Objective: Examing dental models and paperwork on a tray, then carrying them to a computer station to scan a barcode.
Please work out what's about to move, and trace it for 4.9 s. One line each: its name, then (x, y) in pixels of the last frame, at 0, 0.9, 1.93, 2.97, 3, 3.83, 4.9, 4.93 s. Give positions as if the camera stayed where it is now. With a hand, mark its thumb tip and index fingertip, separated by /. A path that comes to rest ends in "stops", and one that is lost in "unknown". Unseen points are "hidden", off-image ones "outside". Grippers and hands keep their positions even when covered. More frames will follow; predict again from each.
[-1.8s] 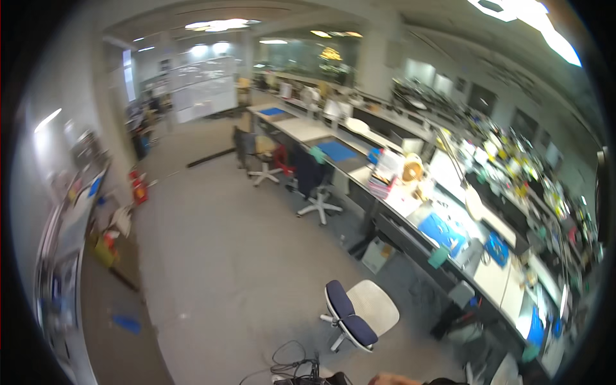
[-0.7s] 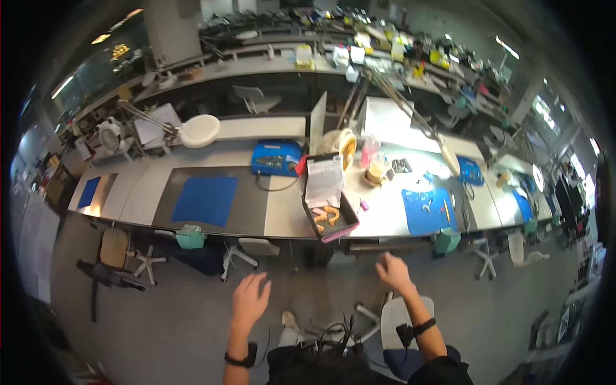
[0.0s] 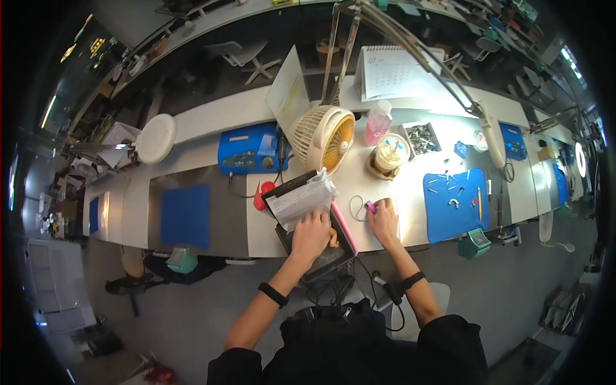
black tray with clipped paperwork and dental models: (313, 233) (317, 229) (320, 230) (350, 229) stops
small pink stamp: (371, 207) (374, 219) (370, 221) (343, 203) (347, 202) hidden (316, 213) (316, 213)
left hand: (326, 231)/(321, 221) (312, 229)/(312, 223) (296, 231)/(296, 224) (295, 250)/(291, 243) (294, 251)/(290, 243) (260, 221)/(266, 214) (258, 215)/(270, 207) (258, 215)/(270, 207)
right hand: (370, 210)/(375, 205) (361, 224)/(364, 216) (355, 226)/(358, 218) (326, 202)/(329, 200) (327, 201)/(330, 200) (341, 217)/(337, 223) (309, 221)/(305, 205) (308, 221)/(304, 205)

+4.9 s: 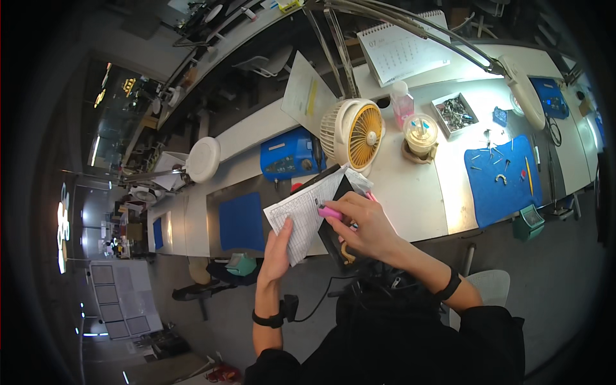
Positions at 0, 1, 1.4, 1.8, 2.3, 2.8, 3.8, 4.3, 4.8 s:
black tray with clipped paperwork and dental models: (337, 223) (351, 229) (272, 250) (279, 238) (234, 251) stops
left hand: (286, 218)/(301, 209) (344, 243)/(339, 244) (285, 262)/(284, 259) (289, 252)/(285, 255) (355, 245)/(342, 227) (371, 244)/(357, 219) (345, 238)/(345, 229) (368, 234)/(369, 217) (370, 228)/(366, 217)
right hand: (332, 219)/(326, 204) (400, 233)/(404, 230) (396, 219)/(401, 216) (373, 198)/(377, 192) (369, 202)/(375, 197) (367, 212)/(369, 215) (349, 182)/(355, 183) stops

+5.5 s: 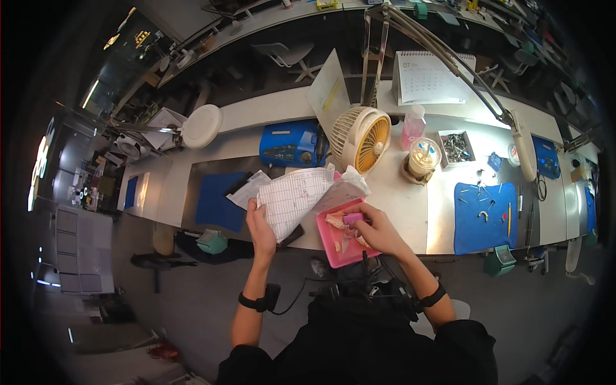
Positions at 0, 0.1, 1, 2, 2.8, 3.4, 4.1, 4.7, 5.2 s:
pink tray with paperwork and red tag: (343, 225) (343, 225) (343, 225) (343, 225) (345, 216) (251, 213) (260, 207) stops
small pink stamp: (352, 218) (344, 217) (322, 205) (379, 216) hidden hidden hidden hidden hidden
left hand: (260, 207)/(268, 203) (265, 204)/(273, 201) (292, 218)/(293, 202) (329, 251)/(319, 223) (343, 265)/(329, 262) (268, 252)/(259, 256) (322, 258)/(309, 240) (352, 254)/(343, 250) (279, 183)/(295, 185)
right hand: (353, 220)/(346, 215) (346, 222)/(341, 211) (323, 214)/(323, 198) (380, 219)/(376, 215) (383, 245)/(386, 245) (383, 209)/(388, 203) (382, 211)/(385, 211) (376, 221)/(379, 226) (379, 243)/(391, 248)

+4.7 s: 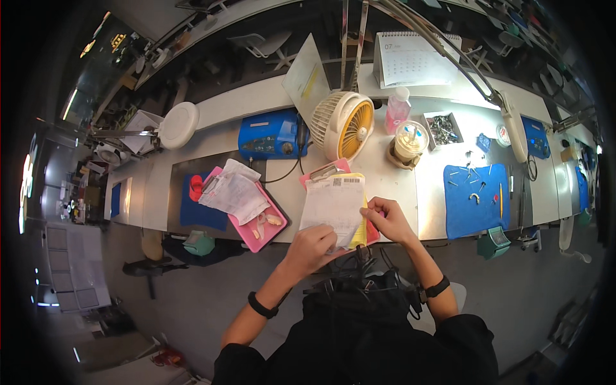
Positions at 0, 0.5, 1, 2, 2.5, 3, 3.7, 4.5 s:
pink tray with white and yellow paperwork: (339, 209) (344, 214) (339, 221) outside outside outside outside hidden
left hand: (342, 248)/(332, 244) (260, 180)/(277, 179) (327, 252)/(332, 235) outside outside outside outside (242, 367)/(242, 360)
right hand: (364, 211)/(367, 216) (369, 233)/(381, 237) (380, 249)/(389, 252) outside outside outside outside outside

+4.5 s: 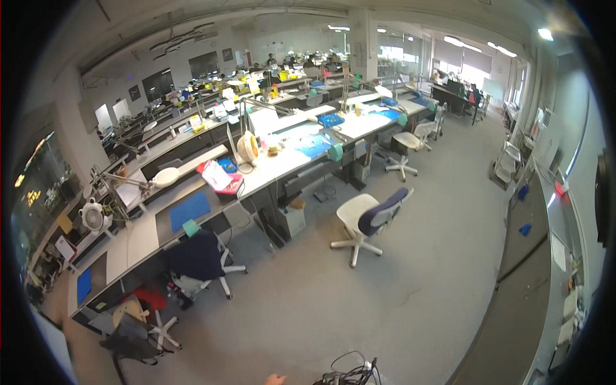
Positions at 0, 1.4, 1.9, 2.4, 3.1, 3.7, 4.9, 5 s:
black and white marker pen: (336, 137) (336, 137) (335, 142) (322, 125) (270, 143) (226, 157) (232, 148) (239, 148)
left hand: (281, 377)/(275, 376) (228, 191)/(224, 193) (264, 156)/(260, 157) (304, 122)/(298, 116) (265, 167)/(262, 171) (233, 193)/(234, 202) (237, 194)/(239, 202) (237, 195)/(240, 203)
right hand: outside (293, 164)/(297, 164) (335, 141)/(340, 140) (322, 123)/(324, 124) (265, 148)/(268, 149) (221, 160)/(219, 160) (228, 150)/(226, 152) (234, 151)/(231, 152)

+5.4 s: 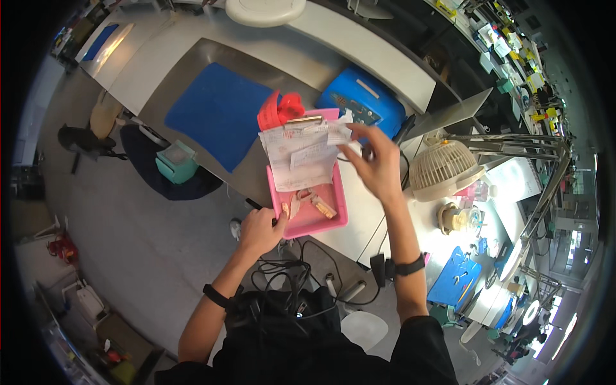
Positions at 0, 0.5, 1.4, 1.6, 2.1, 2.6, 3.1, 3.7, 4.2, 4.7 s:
pink tray with paperwork and red tag: (306, 181) (306, 179) (303, 179) (304, 179) (303, 178) (293, 183) (231, 162) (255, 156) (253, 157) (262, 157)
black and white marker pen: (368, 152) (367, 130) (370, 132) (370, 133) (367, 132) (347, 215) (382, 229) (422, 198) (413, 192) (448, 235)
left hand: (288, 210)/(274, 224) (284, 215)/(274, 227) (281, 215)/(273, 223) (282, 215)/(274, 223) (281, 214)/(274, 221) (273, 221)/(267, 229) (212, 199)/(210, 206) (237, 191)/(230, 198) (235, 194)/(231, 196) (238, 206)/(218, 185)
right hand: (345, 144)/(352, 126) (344, 120)/(345, 123) (343, 121)/(345, 126) (344, 122)/(345, 127) (341, 124)/(348, 124) (334, 212)/(338, 207) (366, 228)/(370, 232) (393, 183)/(391, 178) (388, 177)/(387, 174) (407, 211)/(408, 205)

